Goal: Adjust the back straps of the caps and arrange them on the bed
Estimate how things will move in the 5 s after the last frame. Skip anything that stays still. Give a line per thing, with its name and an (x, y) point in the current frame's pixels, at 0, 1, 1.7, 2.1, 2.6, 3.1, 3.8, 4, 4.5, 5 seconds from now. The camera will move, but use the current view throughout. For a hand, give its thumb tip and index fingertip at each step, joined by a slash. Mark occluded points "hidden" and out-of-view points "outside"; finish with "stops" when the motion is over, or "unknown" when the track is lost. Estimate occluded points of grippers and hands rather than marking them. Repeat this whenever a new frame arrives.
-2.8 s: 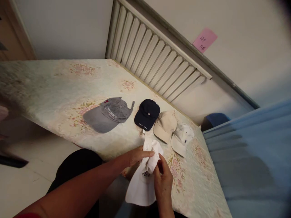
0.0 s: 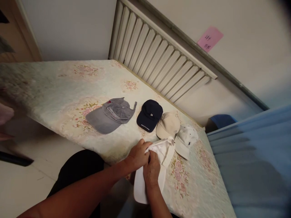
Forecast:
left hand: (146, 152)/(153, 144) (151, 158)/(160, 152) (151, 158)/(159, 150) (152, 155)/(157, 148) (148, 152)/(154, 145) (148, 148)/(152, 143) (148, 146)/(150, 141) (148, 145)/(150, 141) (145, 145)/(150, 143) (146, 146)/(151, 143)

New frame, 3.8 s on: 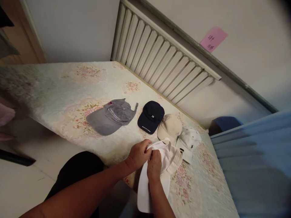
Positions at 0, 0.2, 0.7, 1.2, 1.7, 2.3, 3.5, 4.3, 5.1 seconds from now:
white cap with CK logo: (160, 168) (160, 168) (154, 170) (153, 169) (153, 170) (158, 171) (156, 171) (152, 171) (148, 171)
left hand: (149, 148)/(151, 144) (149, 148)/(151, 144) (146, 148)/(151, 145) (146, 149)/(151, 145) (146, 149)/(152, 145) (146, 148)/(152, 144) (147, 146)/(151, 143) (151, 138)/(157, 131) (151, 141)/(151, 143)
right hand: (149, 152)/(149, 154) (150, 152)/(149, 153) (158, 154)/(158, 153) (156, 152)/(156, 150) (153, 151)/(156, 146) (183, 167)/(185, 164) (176, 157)/(175, 154) (170, 160)/(168, 158) (168, 165)/(170, 159)

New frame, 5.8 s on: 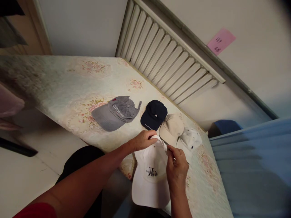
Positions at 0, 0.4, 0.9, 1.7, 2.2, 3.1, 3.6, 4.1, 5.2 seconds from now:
white cap with CK logo: (152, 168) (152, 168) (152, 168) (150, 169) (150, 170) (150, 173) stops
left hand: (156, 139)/(155, 141) (156, 139)/(155, 141) (159, 141)/(158, 140) (156, 132)/(157, 135) (157, 143)/(164, 135) (161, 156)/(158, 159) (159, 155)/(158, 159) (160, 155)/(158, 160) (161, 153)/(158, 157)
right hand: (171, 151)/(167, 146) (170, 154)/(169, 149) (170, 154)/(170, 151) (171, 154)/(171, 151) (170, 153)/(171, 151) (170, 154)/(172, 150) (169, 155)/(171, 150) (168, 154)/(170, 150) (164, 159)/(163, 150)

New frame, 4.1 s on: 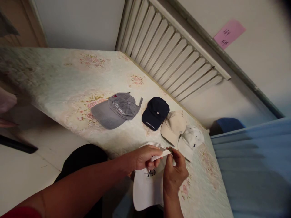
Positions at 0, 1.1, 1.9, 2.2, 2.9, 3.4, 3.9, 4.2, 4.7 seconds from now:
white cap with CK logo: (151, 173) (150, 173) (152, 173) (154, 173) (154, 171) (150, 173) (157, 175) (195, 155) (185, 161)
left hand: (162, 154)/(160, 159) (163, 152)/(160, 157) (162, 160)/(162, 161) (156, 162)/(163, 155) (144, 145)/(149, 138) (139, 148)/(142, 142) (144, 156)/(147, 142) (164, 155)/(171, 135) (182, 205)/(181, 191)
right hand: (171, 154)/(173, 149) (166, 159)/(165, 149) (177, 160)/(180, 150) (180, 159)/(183, 150) (176, 163)/(180, 153) (171, 161)/(161, 156) (186, 158)/(182, 150) (235, 178)/(226, 163) (210, 181)/(206, 170)

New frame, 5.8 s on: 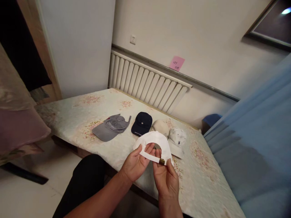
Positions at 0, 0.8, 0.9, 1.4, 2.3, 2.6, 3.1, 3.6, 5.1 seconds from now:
left hand: (143, 146)/(147, 142) (142, 146)/(144, 140) (142, 146)/(143, 140) (142, 146)/(146, 142) (165, 166)/(162, 160) (162, 159)/(161, 157) (159, 155)/(158, 155) (161, 163)/(161, 154) (159, 165)/(160, 155)
right hand: (168, 156)/(165, 150) (174, 158)/(170, 150) (173, 158)/(171, 151) (172, 157)/(170, 152) (168, 158)/(164, 153) (166, 159)/(165, 153) (170, 167)/(168, 169) (161, 165)/(163, 163) (160, 165)/(159, 162)

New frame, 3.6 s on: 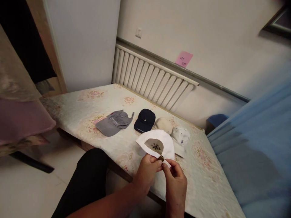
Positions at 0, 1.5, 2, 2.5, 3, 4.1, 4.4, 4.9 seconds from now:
white cap with CK logo: (156, 144) (156, 145) (157, 146) (160, 146) (159, 144) (162, 147) (162, 148) (169, 148)
left hand: (164, 161)/(164, 152) (163, 164)/(163, 153) (163, 159)/(163, 153) (157, 156)/(157, 149) (146, 143)/(150, 140) (149, 145)/(153, 142) (152, 144)/(156, 141) (160, 144)/(162, 143)
right hand: (164, 163)/(166, 161) (163, 163)/(162, 160) (160, 168)/(159, 164) (170, 158)/(166, 153) (173, 158)/(169, 155) (172, 162)/(173, 156) (173, 162)/(173, 157) (184, 162)/(183, 156)

